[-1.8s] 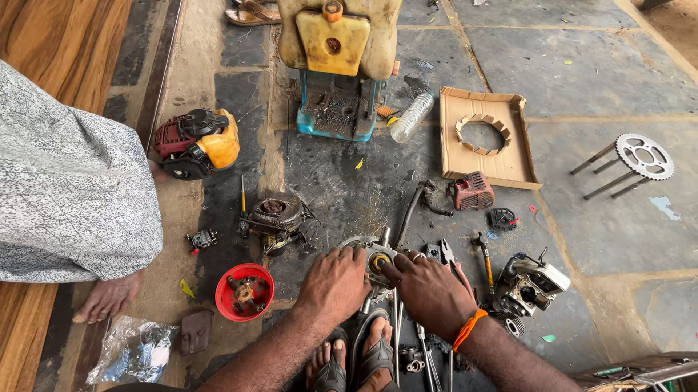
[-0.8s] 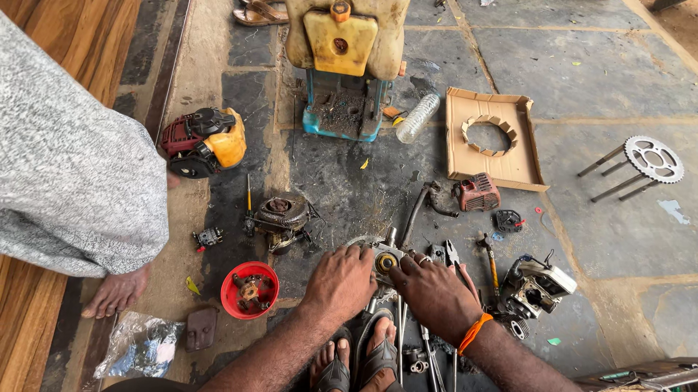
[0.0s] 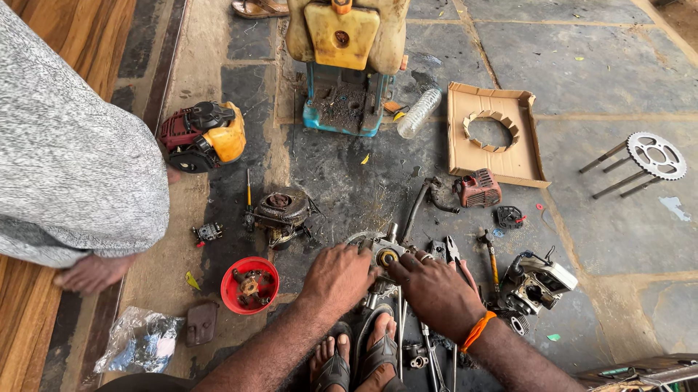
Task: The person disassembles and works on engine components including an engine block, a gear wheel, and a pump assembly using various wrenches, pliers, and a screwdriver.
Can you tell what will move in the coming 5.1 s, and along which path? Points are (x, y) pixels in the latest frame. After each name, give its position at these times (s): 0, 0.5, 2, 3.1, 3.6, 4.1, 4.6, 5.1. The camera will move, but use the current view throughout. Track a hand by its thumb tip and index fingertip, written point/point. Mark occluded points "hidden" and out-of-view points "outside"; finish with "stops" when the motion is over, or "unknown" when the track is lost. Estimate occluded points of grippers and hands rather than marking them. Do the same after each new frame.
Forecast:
square metal gearbox cover with bearing: (386, 257) (388, 260) (385, 264) (388, 261) (469, 303) (552, 342) (543, 337) (533, 333)
handful of small bolts: hidden hidden (283, 302) (303, 309) (310, 316) (307, 318) (335, 319) hidden
left hand: (375, 277)/(358, 258) (377, 275)/(359, 260) (278, 263)/(294, 282) (302, 270)/(320, 289) (308, 281)/(323, 298) (303, 278)/(321, 295) (340, 285)/(352, 302) (397, 331)/(398, 327)
right hand: (403, 287)/(395, 266) (394, 289)/(404, 268) (396, 292)/(399, 268) (381, 283)/(392, 242) (486, 294)/(467, 298) (539, 331)/(550, 340) (518, 311)/(513, 327) (416, 329)/(395, 328)

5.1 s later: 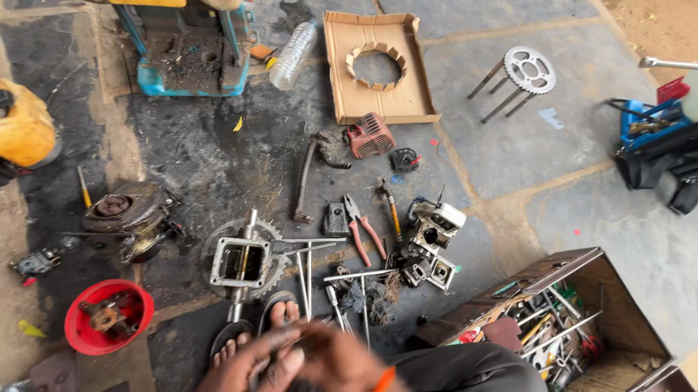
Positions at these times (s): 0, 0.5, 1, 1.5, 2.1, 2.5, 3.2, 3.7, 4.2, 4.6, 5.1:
gearbox housing with shaft and gear wheel: (241, 264) (241, 264) (241, 264) (241, 264) (241, 264) (241, 264) (241, 264) (241, 264) (241, 264) (241, 264) (261, 265)
dark greasy cleaning rag: (369, 299) (369, 299) (369, 299) (369, 299) (369, 309) (306, 331) (389, 307) (401, 310) stops
left hand: (284, 338)/(293, 326) (186, 306)/(208, 299) (195, 309)/(213, 299) (193, 321)/(204, 304) (198, 325)/(215, 319) (314, 314)/(315, 314) (260, 322)/(249, 303) outside (139, 355)/(152, 345) (109, 324)/(95, 307) (261, 311)/(273, 235)
right hand: (317, 318)/(294, 324) (450, 262)/(446, 262) (436, 265)/(441, 257) (370, 315)/(393, 284) (378, 296)/(394, 292) (322, 338)/(325, 305) (376, 319)/(394, 292) outside/(321, 376) outside/(308, 383) (286, 370)/(299, 342) (301, 377)/(314, 337)

